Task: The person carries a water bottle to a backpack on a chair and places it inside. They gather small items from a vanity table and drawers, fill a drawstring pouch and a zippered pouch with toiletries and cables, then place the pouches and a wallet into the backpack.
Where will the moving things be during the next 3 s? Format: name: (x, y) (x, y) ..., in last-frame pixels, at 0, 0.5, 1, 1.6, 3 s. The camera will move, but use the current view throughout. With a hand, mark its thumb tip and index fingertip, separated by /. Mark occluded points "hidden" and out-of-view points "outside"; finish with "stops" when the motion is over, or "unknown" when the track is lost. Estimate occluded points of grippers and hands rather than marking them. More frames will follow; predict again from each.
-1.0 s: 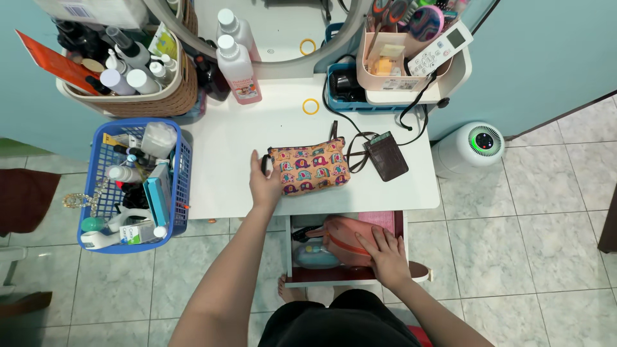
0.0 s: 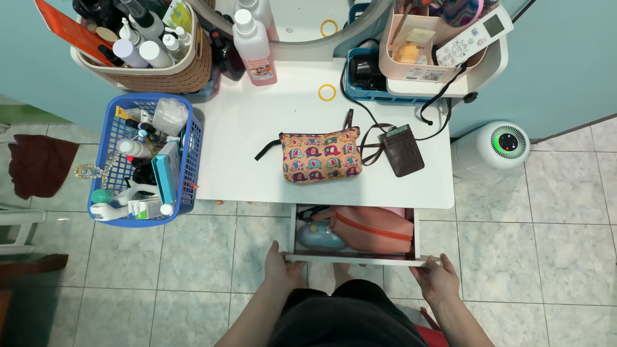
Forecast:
orange elephant-print zippered pouch: (321, 156) (321, 156) (321, 156) (321, 156) (360, 141)
white vanity drawer: (355, 237) (355, 229) (353, 230) (368, 211) hidden
left hand: (275, 242)/(293, 248) (342, 242)/(314, 214) (349, 252)/(343, 218) (338, 203)/(344, 185) (334, 117)/(338, 102)
right hand: (432, 258)/(444, 255) (417, 230)/(431, 224) (391, 225)/(405, 218) (424, 186)/(441, 207) (381, 161)/(404, 146)

